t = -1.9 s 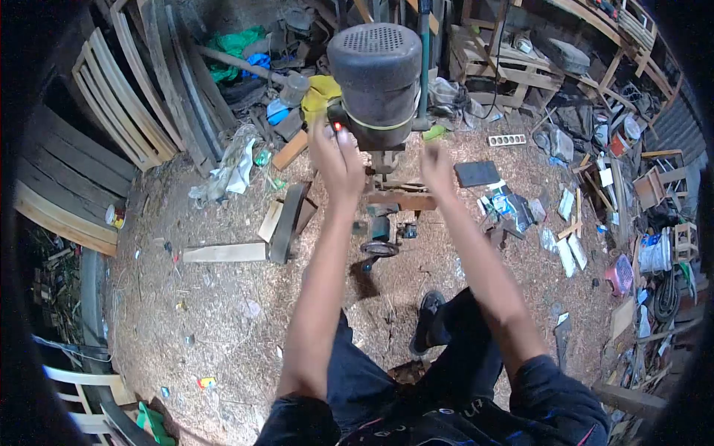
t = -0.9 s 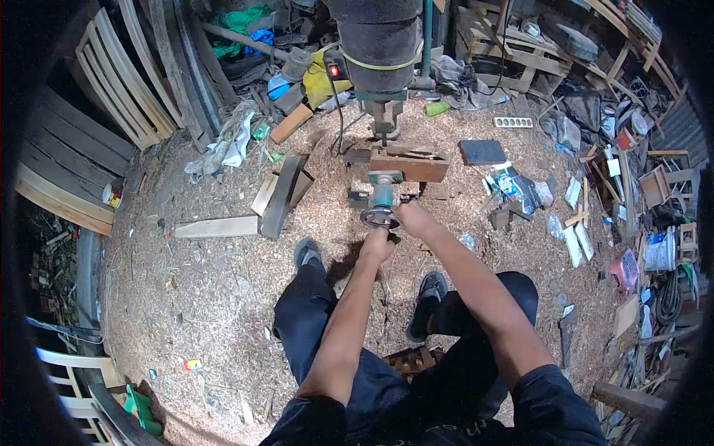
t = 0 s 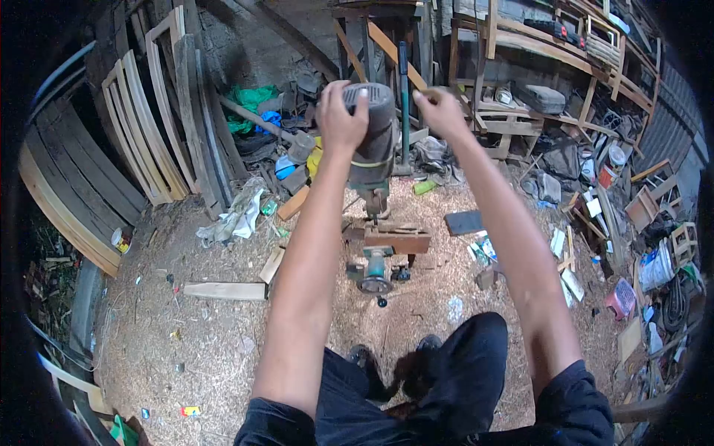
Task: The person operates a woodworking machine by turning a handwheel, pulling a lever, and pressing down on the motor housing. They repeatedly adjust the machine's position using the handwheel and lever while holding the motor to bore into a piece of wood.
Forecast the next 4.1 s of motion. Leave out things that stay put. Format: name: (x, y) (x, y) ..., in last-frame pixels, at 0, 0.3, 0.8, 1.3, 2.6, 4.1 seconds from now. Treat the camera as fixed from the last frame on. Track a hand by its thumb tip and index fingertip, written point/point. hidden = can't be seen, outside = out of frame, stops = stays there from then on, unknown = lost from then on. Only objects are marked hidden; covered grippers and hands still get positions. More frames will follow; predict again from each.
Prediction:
teal feed lever with black grip: (404, 100) (407, 103) (405, 128) (409, 198) (407, 223) (407, 236)
grey motor head of the mortiser: (369, 128) (376, 126) (378, 132) (374, 144) (367, 155) (347, 143)
left hand: (360, 93)/(346, 82) (359, 97)/(359, 86) (361, 107)/(361, 97) (370, 123)/(364, 110) (381, 143)/(364, 113) (376, 284)/(366, 269)
right hand: (414, 93)/(422, 95) (398, 45)/(420, 53) (412, 59)/(399, 77) (398, 217)/(401, 218) (405, 265)/(410, 261) (402, 286)/(414, 269)

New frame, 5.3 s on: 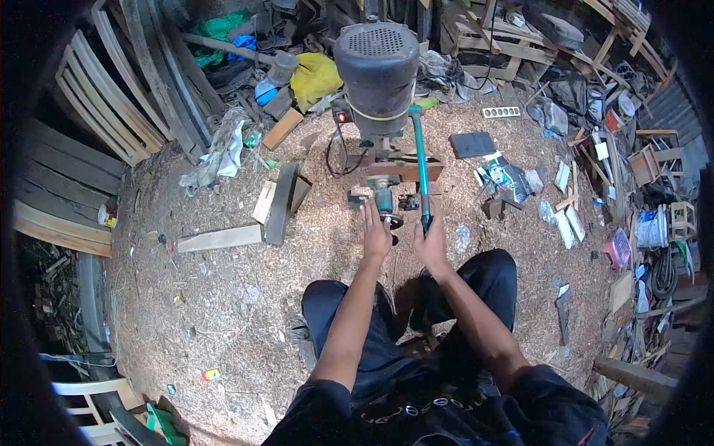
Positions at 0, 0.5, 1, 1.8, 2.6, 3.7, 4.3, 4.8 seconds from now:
teal feed lever with black grip: (422, 165) (452, 67) (430, 25) (415, 67) stops
short handle with black ball knob: (394, 239) (394, 239) (394, 239) (394, 239) (394, 239) (394, 239) (395, 237) (408, 235)
left hand: (386, 220)/(371, 200) (387, 220)/(372, 199) (387, 222)/(372, 202) (376, 214)/(373, 211) (379, 207)/(376, 219) (374, 201)/(374, 208) (378, 208)/(373, 203) (380, 208)/(379, 206)
right hand: (420, 222)/(434, 199) outside/(445, 4) (424, 5)/(423, 10) (406, 180)/(406, 187) (398, 210)/(389, 216) (418, 206)/(427, 207) (386, 234)/(397, 216) (407, 236)/(402, 221)

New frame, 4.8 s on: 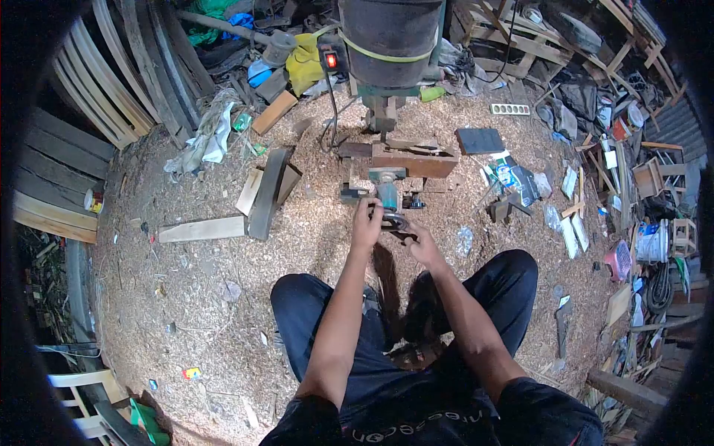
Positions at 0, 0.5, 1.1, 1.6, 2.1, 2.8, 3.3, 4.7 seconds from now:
teal feed lever with black grip: (440, 33) (440, 33) outside hidden hidden (501, 98) (461, 147) (436, 163)
grey motor head of the mortiser: (389, 33) (389, 33) outside hidden hidden (397, 28) (407, 40) (408, 50)
left hand: (379, 206)/(377, 203) (350, 196)/(353, 189) outside unknown
right hand: (407, 239)/(402, 222) (419, 213)/(422, 195) outside unknown

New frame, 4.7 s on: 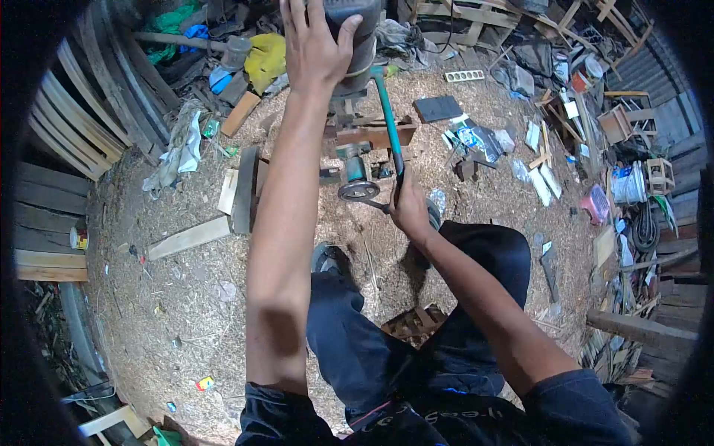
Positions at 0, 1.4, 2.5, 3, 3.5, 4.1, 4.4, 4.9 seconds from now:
teal feed lever with black grip: (392, 128) (387, 122) (379, 11) stops
grey motor head of the mortiser: (353, 36) (346, 23) outside (334, 21) stops
left hand: (357, 18)/outside (356, 20)/outside (342, 13)/outside (347, 173)/(341, 171) stops
right hand: (396, 188)/(410, 163) (394, 189)/(403, 165) outside (378, 178)/(392, 174) (386, 173)/(388, 178) (385, 169)/(383, 175) (376, 170)/(382, 172) (387, 173)/(392, 173)

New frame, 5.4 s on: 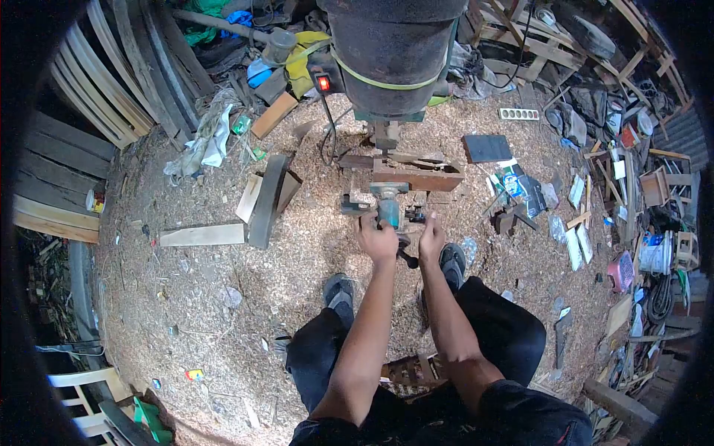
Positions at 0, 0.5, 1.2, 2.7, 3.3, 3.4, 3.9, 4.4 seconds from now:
right hand: (428, 213)/(420, 219) (428, 207)/(421, 215) (428, 213)/(431, 218) (419, 215)/(423, 220) (421, 215)/(422, 223) (415, 216)/(425, 224) (411, 222)/(425, 221) (410, 220)/(425, 220)

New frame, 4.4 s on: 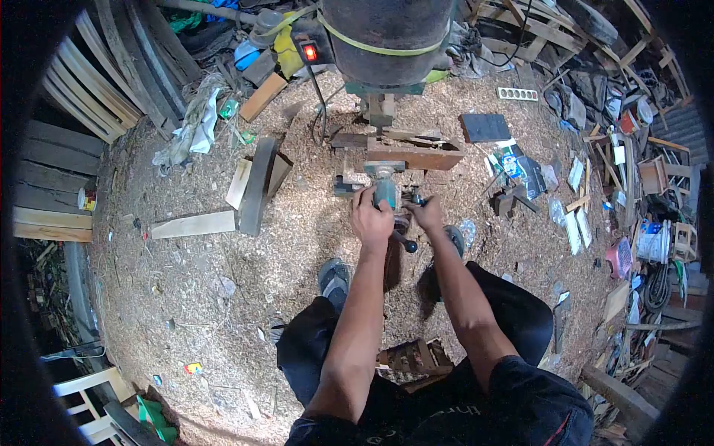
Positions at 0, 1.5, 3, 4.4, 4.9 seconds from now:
teal feed lever with black grip: (458, 11) (458, 11) (458, 11) outside (526, 19)
round metal handwheel: (388, 220) (388, 219) (386, 235) stops
grey motor head of the mortiser: (386, 33) (386, 33) (386, 33) outside (397, 2)
left hand: (377, 200)/(372, 187) (386, 199)/(382, 194) (368, 207)/(365, 205) unknown
right hand: (407, 202)/(422, 201) (443, 194)/(436, 198) (409, 218)/(413, 208) unknown

